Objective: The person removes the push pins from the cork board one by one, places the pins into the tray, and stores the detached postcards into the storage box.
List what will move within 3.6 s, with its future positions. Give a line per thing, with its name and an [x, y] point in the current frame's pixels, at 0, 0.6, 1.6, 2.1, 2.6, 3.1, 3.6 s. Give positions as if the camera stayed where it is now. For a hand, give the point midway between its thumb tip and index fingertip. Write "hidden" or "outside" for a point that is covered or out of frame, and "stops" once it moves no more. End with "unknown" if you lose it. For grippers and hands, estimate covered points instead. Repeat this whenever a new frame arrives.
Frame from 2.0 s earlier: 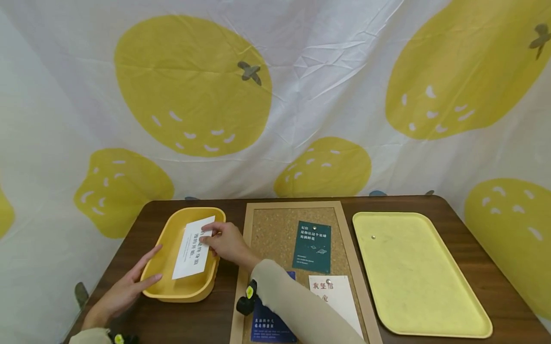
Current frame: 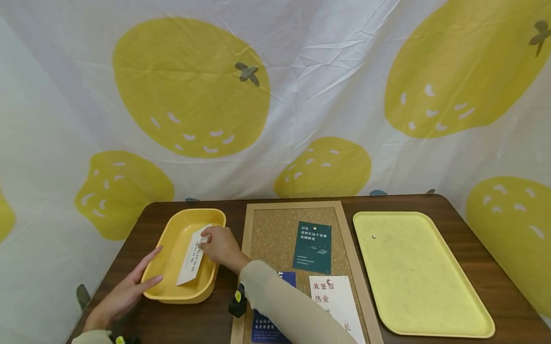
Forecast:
right hand: [207, 237] [208, 237] [208, 238] [205, 240] [204, 234] [214, 229] [230, 222]

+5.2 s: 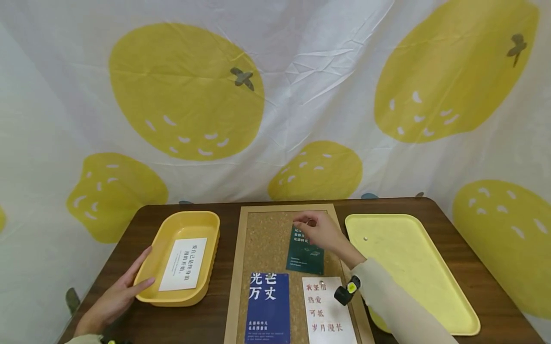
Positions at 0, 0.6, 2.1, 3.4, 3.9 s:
left hand: [165, 256] [165, 256] [164, 255] [190, 236] [242, 247]
right hand: [295, 220] [310, 220] [307, 227] stops

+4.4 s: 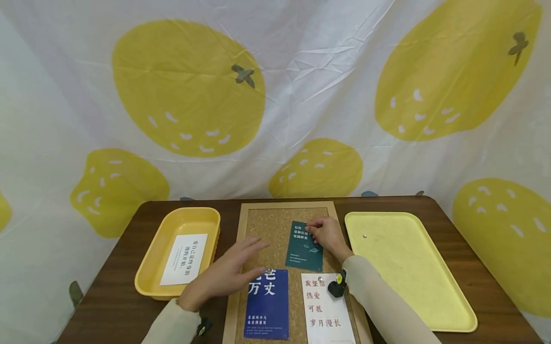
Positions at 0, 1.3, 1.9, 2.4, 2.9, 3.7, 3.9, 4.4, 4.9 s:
left hand: [272, 252] [307, 259] unknown

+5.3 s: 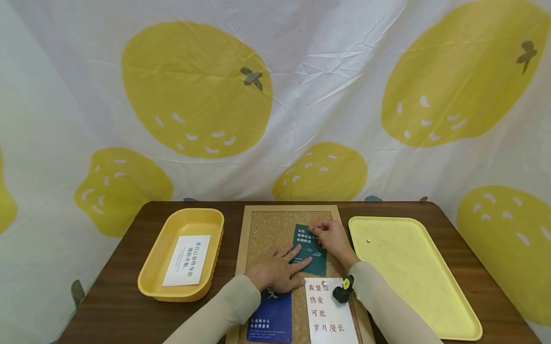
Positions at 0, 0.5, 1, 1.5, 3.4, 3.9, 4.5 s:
silver push pin: [310, 229] [312, 227] [325, 226] [334, 227] [377, 239] stops
right hand: [312, 225] [314, 224] [325, 222] [336, 224] [375, 233] stops

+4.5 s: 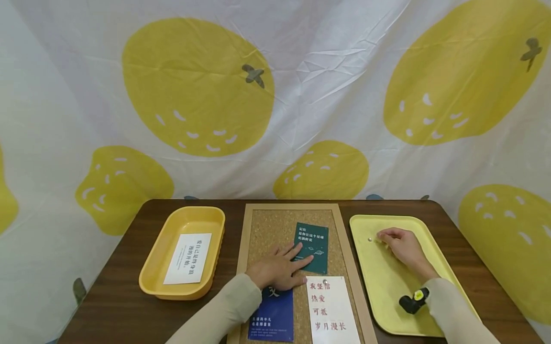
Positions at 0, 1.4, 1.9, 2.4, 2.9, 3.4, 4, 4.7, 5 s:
right hand: [376, 230] [341, 223] [324, 224] [321, 224] [322, 224] [323, 225] [321, 223] [319, 226] [318, 228]

